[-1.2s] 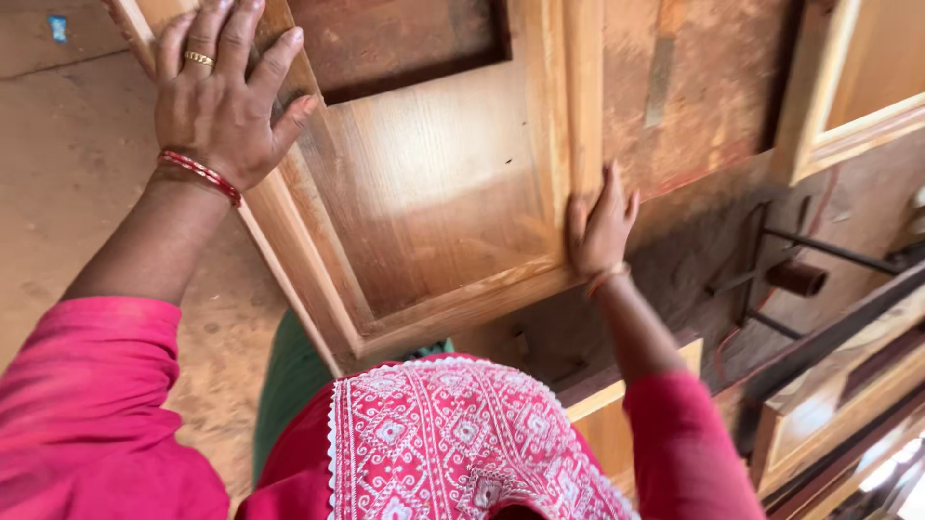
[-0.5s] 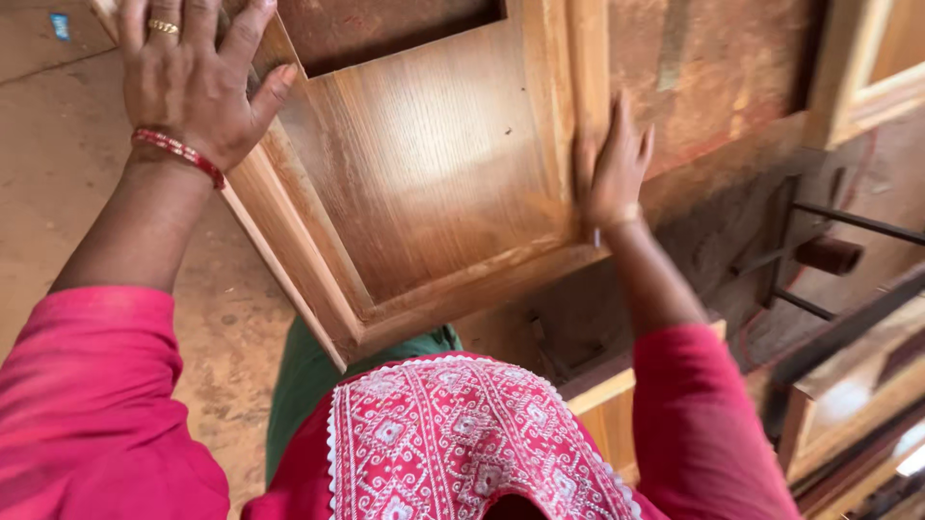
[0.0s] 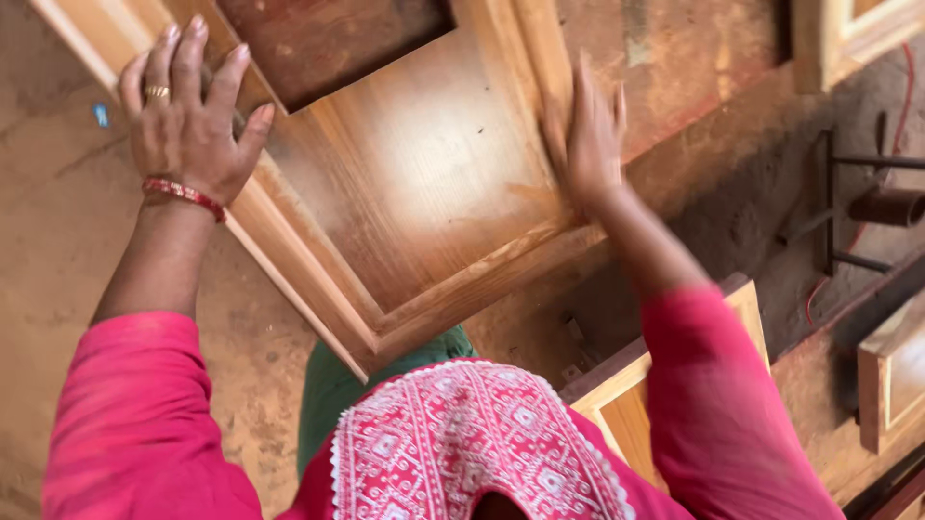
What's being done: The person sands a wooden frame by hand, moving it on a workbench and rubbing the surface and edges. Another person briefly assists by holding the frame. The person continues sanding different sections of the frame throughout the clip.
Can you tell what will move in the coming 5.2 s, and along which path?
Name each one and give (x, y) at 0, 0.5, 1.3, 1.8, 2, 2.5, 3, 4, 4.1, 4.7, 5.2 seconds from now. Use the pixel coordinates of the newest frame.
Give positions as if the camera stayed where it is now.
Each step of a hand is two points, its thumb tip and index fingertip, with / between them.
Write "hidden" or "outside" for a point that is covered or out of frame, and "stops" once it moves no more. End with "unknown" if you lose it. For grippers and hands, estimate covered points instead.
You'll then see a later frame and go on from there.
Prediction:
small dark piece of sandpaper: (568, 133) (525, 204) (468, 297) (576, 239) (496, 300) (545, 256) (576, 233) (458, 322) (487, 300) (482, 316) (480, 305)
left hand: (269, 123)/(243, 70) (382, 98)/(362, 34) (420, 128)/(429, 71) (418, 130)/(428, 75) (418, 132)/(429, 76) (419, 133)/(432, 79) (415, 129)/(429, 77) (418, 157)/(448, 102) (415, 159)/(447, 105) stops
right hand: (552, 112)/(594, 54) outside (503, 277)/(536, 287) (612, 233)/(617, 238) (505, 288)/(530, 293) (582, 251)/(583, 250) (621, 224)/(621, 222) (458, 305)/(492, 316) (512, 273)/(543, 287) (486, 292)/(521, 306) (504, 282)/(538, 293)

